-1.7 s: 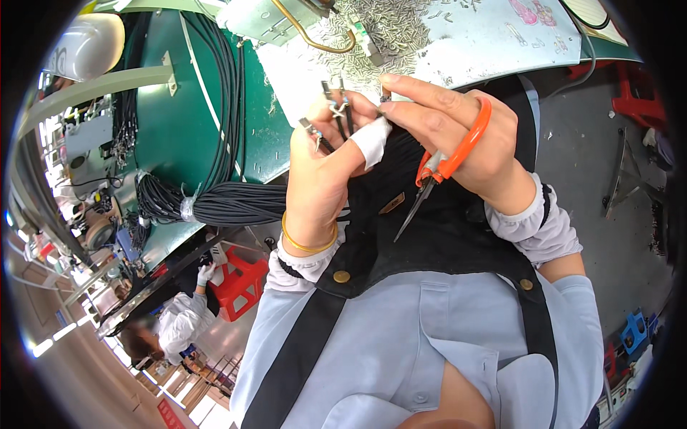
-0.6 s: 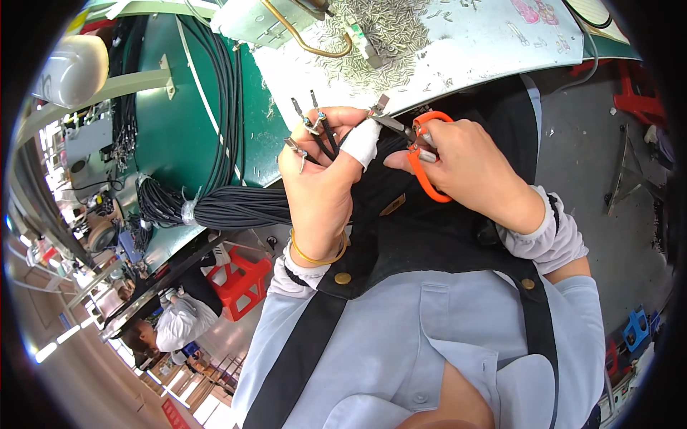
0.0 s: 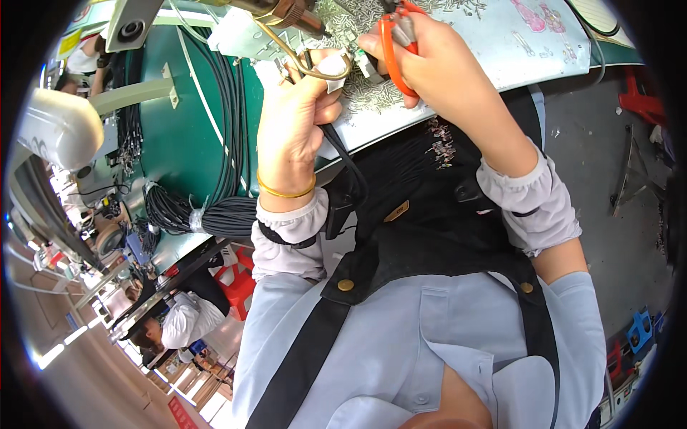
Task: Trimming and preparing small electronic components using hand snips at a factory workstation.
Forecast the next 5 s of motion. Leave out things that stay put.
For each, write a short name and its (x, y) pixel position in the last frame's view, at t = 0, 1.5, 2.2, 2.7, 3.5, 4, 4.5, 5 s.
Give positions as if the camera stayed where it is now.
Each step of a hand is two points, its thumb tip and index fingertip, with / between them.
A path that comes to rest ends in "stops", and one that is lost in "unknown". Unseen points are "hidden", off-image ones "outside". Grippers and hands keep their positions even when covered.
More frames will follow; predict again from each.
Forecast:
orange-handled snips: (395, 38) (417, 133) (443, 169) (453, 174) (417, 159) (448, 79) (388, 34) (395, 34)
small bunch of black cables with metal plugs: (324, 127) (371, 157) (336, 152) (337, 168) (326, 175) (337, 133) (328, 129) (327, 129)
left hand: (332, 61)/(335, 54) (387, 145)/(394, 138) (373, 148)/(369, 135) (380, 159)/(369, 134) (373, 154)/(362, 137) (336, 68)/(338, 62) (328, 63)/(327, 58) (330, 67)/(331, 58)
right hand: (376, 31)/(388, 50) (397, 120)/(413, 115) (409, 122)/(406, 111) (408, 141)/(408, 133) (394, 178)/(423, 162) (398, 83)/(409, 97) (361, 42)/(367, 48) (361, 44)/(370, 49)

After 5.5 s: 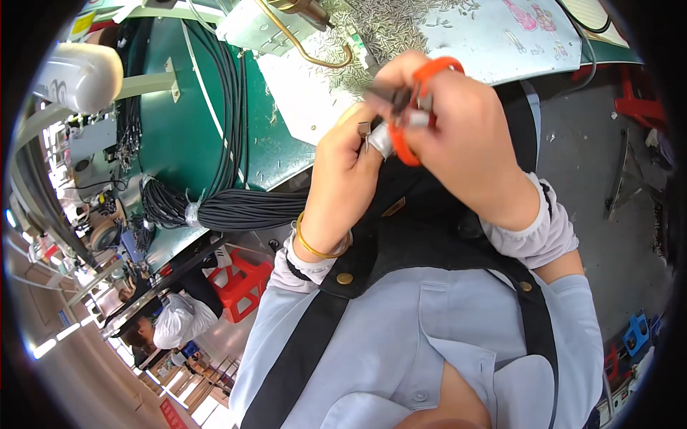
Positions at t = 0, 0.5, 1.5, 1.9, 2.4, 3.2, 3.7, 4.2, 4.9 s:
orange-handled snips: (410, 103) (444, 171) (425, 130) (426, 118) (441, 120) (419, 49) (384, 33) (402, 42) (443, 116)
small bunch of black cables with metal plugs: (369, 134) (338, 145) (356, 154) (349, 146) (343, 144) (338, 125) (332, 123) (335, 131) (369, 123)
left hand: (380, 128)/(384, 112) (369, 129)/(364, 118) (373, 138)/(364, 126) (380, 135)/(366, 115) (373, 131)/(363, 115) (335, 60)/(332, 51) (330, 63)/(330, 56) (336, 69)/(335, 60) (374, 130)/(377, 110)
right hand: (395, 95)/(403, 87) (395, 120)/(400, 101) (397, 106)/(402, 106) (392, 104)/(392, 113) (394, 122)/(406, 125) (390, 49)/(398, 68) (365, 42)/(375, 48) (372, 50)/(385, 52) (407, 98)/(415, 82)

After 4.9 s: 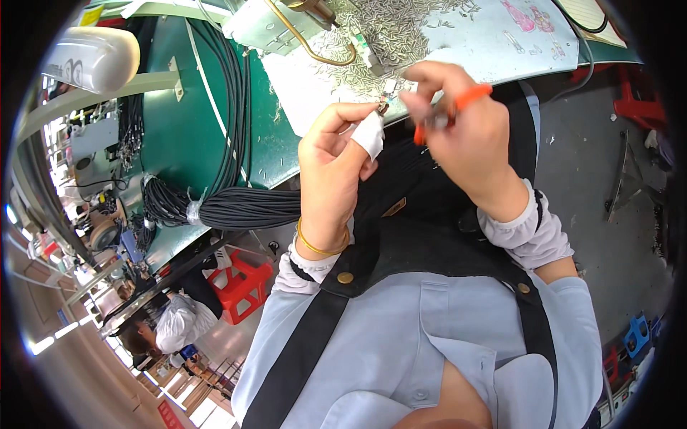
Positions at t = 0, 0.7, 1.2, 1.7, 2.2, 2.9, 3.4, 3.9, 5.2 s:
orange-handled snips: (442, 113) (443, 113) (415, 148) (432, 64) (386, 32) (455, 65) (532, 67) (512, 98) (349, 189)
small bunch of black cables with metal plugs: (370, 120) (357, 144) (346, 142) (342, 123) (331, 118) hidden hidden hidden hidden
larger bunch of black cables with metal plugs: (237, 114) (237, 114) (237, 114) (237, 114) (237, 114) (237, 114) (237, 114) (177, 131) (240, 161)
left hand: (375, 126)/(377, 107) (376, 137)/(370, 115) (370, 132)/(358, 109) (338, 63)/(337, 52) (331, 60)/(333, 54) (322, 90)/(327, 67) (253, 42)/(242, 37) (159, 79)/(166, 72) (171, 191)/(218, 166)
right hand: (407, 96)/(415, 79) (401, 110)/(399, 111) (395, 156)/(426, 152) (399, 66)/(409, 85) (362, 40)/(371, 48) (414, 46)/(418, 53) (495, 45)/(496, 61) (471, 77)/(477, 93) (315, 192)/(309, 179)

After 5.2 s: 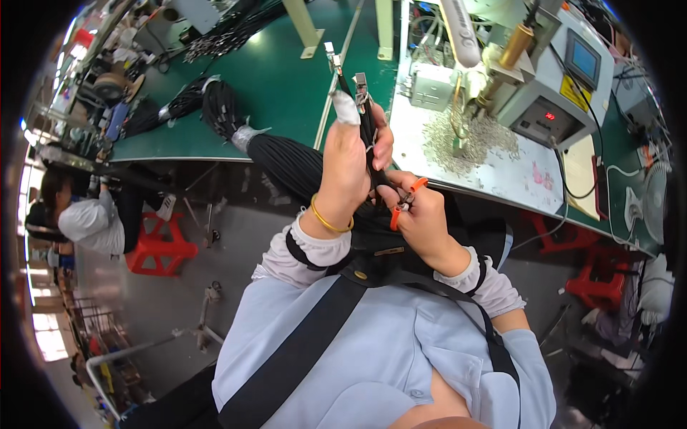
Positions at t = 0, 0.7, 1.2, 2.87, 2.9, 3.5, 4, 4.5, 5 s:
orange-handled snips: (406, 202) (425, 201) (437, 206) (483, 210) (479, 215) (462, 213) (451, 212) (447, 211) (480, 140)
larger bunch of black cables with metal plugs: (366, 131) (370, 147) (365, 160) (402, 177) (399, 177) (397, 190) (389, 175) (399, 167) (415, 160)
left hand: (344, 97)/(381, 119) (388, 157)/(392, 133) (400, 162)/(403, 151) (439, 186)/(444, 178) (438, 187)/(443, 178) (438, 191)/(442, 177) (439, 181)/(437, 169) (441, 173)/(439, 161) (443, 133)/(445, 130)
right hand: (383, 189)/(384, 179) (412, 182)/(405, 186) (417, 186)/(410, 186) (468, 184)/(478, 174) (467, 186)/(476, 176) (454, 191)/(459, 188) (436, 209)/(452, 214) (433, 204)/(444, 219) (474, 133)/(471, 145)

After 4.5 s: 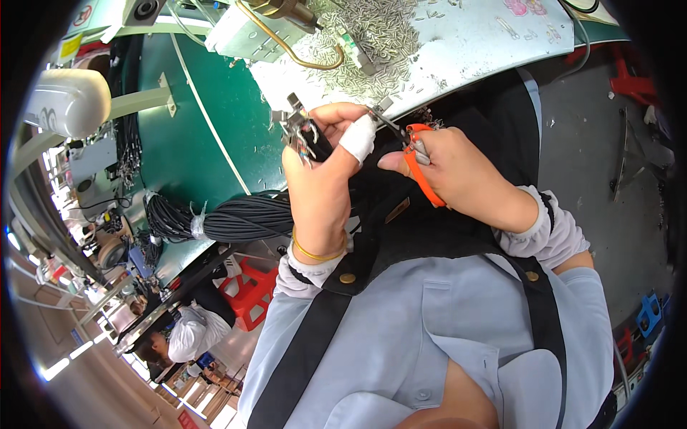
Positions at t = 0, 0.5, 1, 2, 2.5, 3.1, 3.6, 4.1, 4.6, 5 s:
orange-handled snips: (416, 153) (377, 26) (380, 29) (445, 91) (436, 178) (447, 117) (426, 143) (410, 149) (396, 31) (378, 24)
larger bunch of black cables with metal plugs: (319, 147) (327, 122) (326, 124) (331, 140) (324, 164) (337, 154) (310, 153) (308, 137) (329, 119) (323, 115)
left hand: (360, 125)/(349, 108) (327, 61)/(327, 53) (324, 66)/(317, 61) (372, 131)/(380, 125) (370, 137)/(365, 126) (376, 133)/(363, 114) (362, 135)/(354, 118) (355, 126)/(349, 111) (323, 60)/(324, 53) (323, 61)/(322, 55)
right hand: (389, 163)/(420, 164) (358, 24)/(372, 42) (347, 43)/(355, 44) (397, 102)/(395, 101) (399, 123)/(399, 111) (400, 113)/(400, 111) (397, 161)/(426, 145) (389, 161)/(419, 155) (364, 38)/(375, 52) (360, 30)/(373, 44)

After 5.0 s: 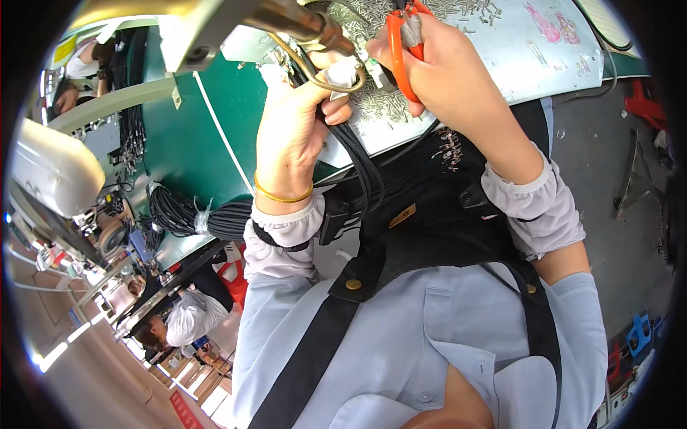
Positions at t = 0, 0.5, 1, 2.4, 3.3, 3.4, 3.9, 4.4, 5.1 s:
orange-handled snips: (406, 38) (406, 41) (456, 105) (436, 137) (435, 173) (442, 180) (443, 186) (429, 162) (415, 51)
larger bunch of black cables with metal plugs: (338, 129) (338, 131) (367, 140) (336, 169) (322, 179) (324, 180) (346, 175) (321, 183) (343, 137)
left hand: (341, 70)/(341, 64) (346, 76)/(346, 64) (392, 138)/(405, 126) (389, 157)/(378, 136) (377, 160)/(359, 140) (379, 158)/(359, 138) (377, 154)/(368, 138) (374, 160)/(355, 143) (343, 68)/(344, 62)
right hand: (385, 42)/(398, 59) (386, 48)/(390, 56) (413, 95)/(423, 81) (412, 125)/(414, 123) (402, 195)/(452, 190) (405, 199)/(456, 212) (411, 194)/(465, 232) (405, 182)/(451, 169) (395, 56)/(411, 57)

